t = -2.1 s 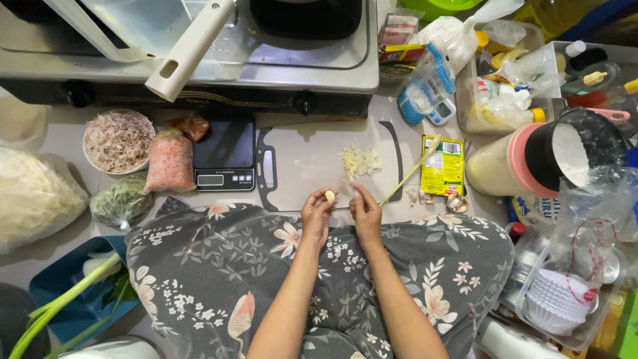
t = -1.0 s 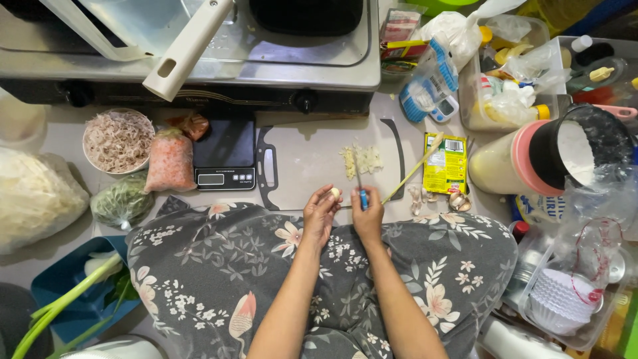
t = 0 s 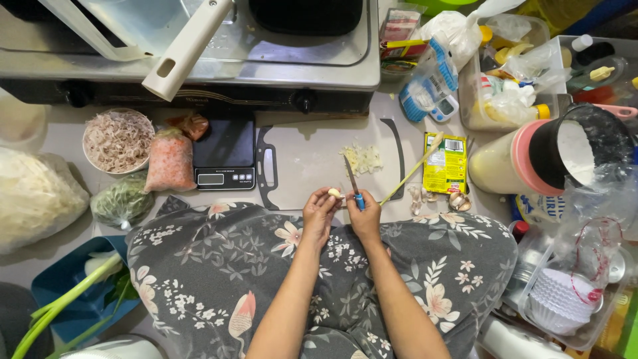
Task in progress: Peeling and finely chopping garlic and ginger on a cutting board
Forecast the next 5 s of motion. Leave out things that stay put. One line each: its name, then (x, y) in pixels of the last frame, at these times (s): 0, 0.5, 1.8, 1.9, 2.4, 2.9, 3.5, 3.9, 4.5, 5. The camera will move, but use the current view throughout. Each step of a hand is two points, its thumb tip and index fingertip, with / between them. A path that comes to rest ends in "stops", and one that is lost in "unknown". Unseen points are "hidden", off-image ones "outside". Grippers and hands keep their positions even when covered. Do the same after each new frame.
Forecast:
small knife with blue handle: (354, 185) (352, 187) (346, 177) (342, 176) (334, 180) (331, 187) (334, 184) (331, 178) (331, 180) (332, 183)
peeled garlic clove: (335, 192) (325, 190) (315, 187) (315, 182) (315, 169) (315, 167) (320, 166) stops
left hand: (334, 198)/(328, 189) (324, 195)/(318, 186) (317, 192)/(314, 187) (316, 187)/(315, 179) (322, 173)/(313, 161) (317, 171)/(320, 167) stops
right hand: (349, 198)/(348, 196) (346, 197)/(347, 197) (348, 193)/(353, 185) (345, 195)/(349, 186) (340, 200)/(344, 194) (338, 199)/(343, 202) (340, 197)/(344, 204) (337, 192)/(342, 200) (337, 194)/(342, 202) (338, 197)/(343, 205)

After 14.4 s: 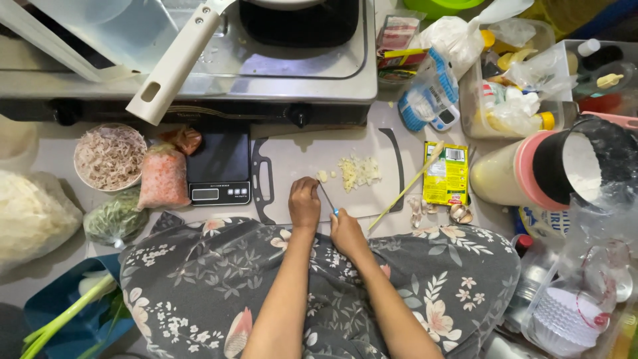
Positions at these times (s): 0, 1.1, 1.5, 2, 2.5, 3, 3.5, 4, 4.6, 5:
small knife with blue handle: (328, 199) (329, 201) (328, 198) (327, 200) (327, 200) (327, 200) (344, 193) (336, 196) (329, 197) (330, 199)
left hand: (313, 187)/(318, 185) (316, 184)/(318, 183) (314, 183)/(318, 183) (313, 184)/(317, 183) (314, 183)/(318, 183) (313, 184)/(317, 183) (321, 186)/(331, 167) (325, 187)/(321, 166) (314, 191)/(313, 178) (312, 187)/(311, 181)
right hand: (332, 214)/(337, 222) (335, 216)/(339, 224) (334, 214)/(339, 222) (332, 215)/(338, 224) (332, 215)/(337, 223) (333, 215)/(337, 223) (345, 210)/(347, 220) (339, 212)/(344, 222) (333, 215)/(340, 224) (335, 214)/(341, 223)

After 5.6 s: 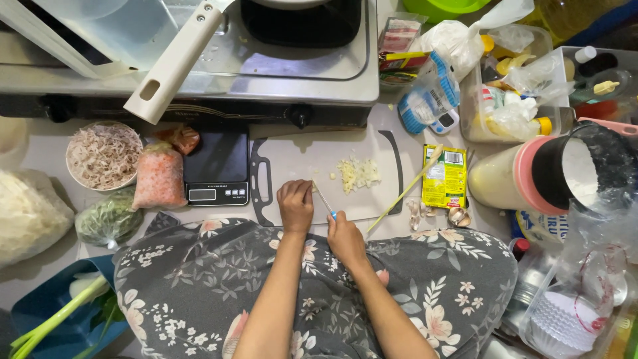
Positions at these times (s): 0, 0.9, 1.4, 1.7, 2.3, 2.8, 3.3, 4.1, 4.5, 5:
left hand: (311, 186)/(312, 183) (312, 188)/(313, 184) (311, 189)/(312, 186) (310, 189)/(311, 186) (310, 190)/(312, 187) (309, 190)/(310, 188) (307, 191)/(310, 189) (308, 193)/(309, 191) (308, 193)/(307, 192) (316, 204)/(309, 190)

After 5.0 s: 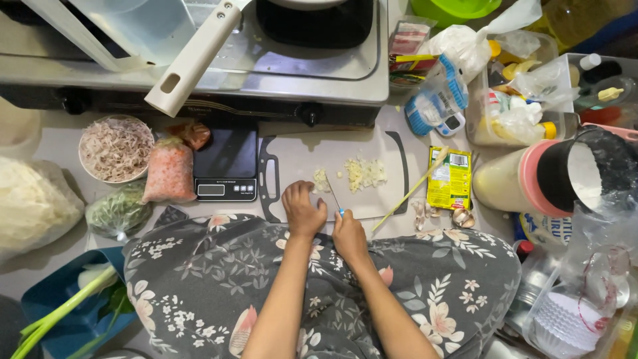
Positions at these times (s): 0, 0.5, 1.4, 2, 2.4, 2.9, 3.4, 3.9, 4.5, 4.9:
small knife with blue handle: (334, 195) (333, 196) (329, 197) (334, 196) (348, 193) (362, 190) (362, 190) (332, 201) (327, 201) (326, 203)
peeled garlic clove: (320, 182) (319, 180) (319, 181) (322, 182) (341, 178) (356, 172) (356, 173) (319, 182) stops
left hand: (321, 201)/(314, 186) (318, 191)/(314, 183) (317, 192)/(315, 176) (321, 195)/(318, 176) (327, 191)/(327, 177) (340, 178)/(347, 164) (336, 183)/(339, 162) (303, 195)/(294, 174) (311, 192)/(310, 183) (312, 191)/(314, 187)
right hand: (336, 214)/(342, 222) (337, 213)/(342, 222) (334, 215)/(339, 224) (336, 215)/(341, 224) (346, 209)/(347, 220) (359, 207)/(358, 221) (359, 206)/(358, 221) (335, 217)/(340, 218) (332, 218)/(338, 225) (331, 218)/(338, 226)

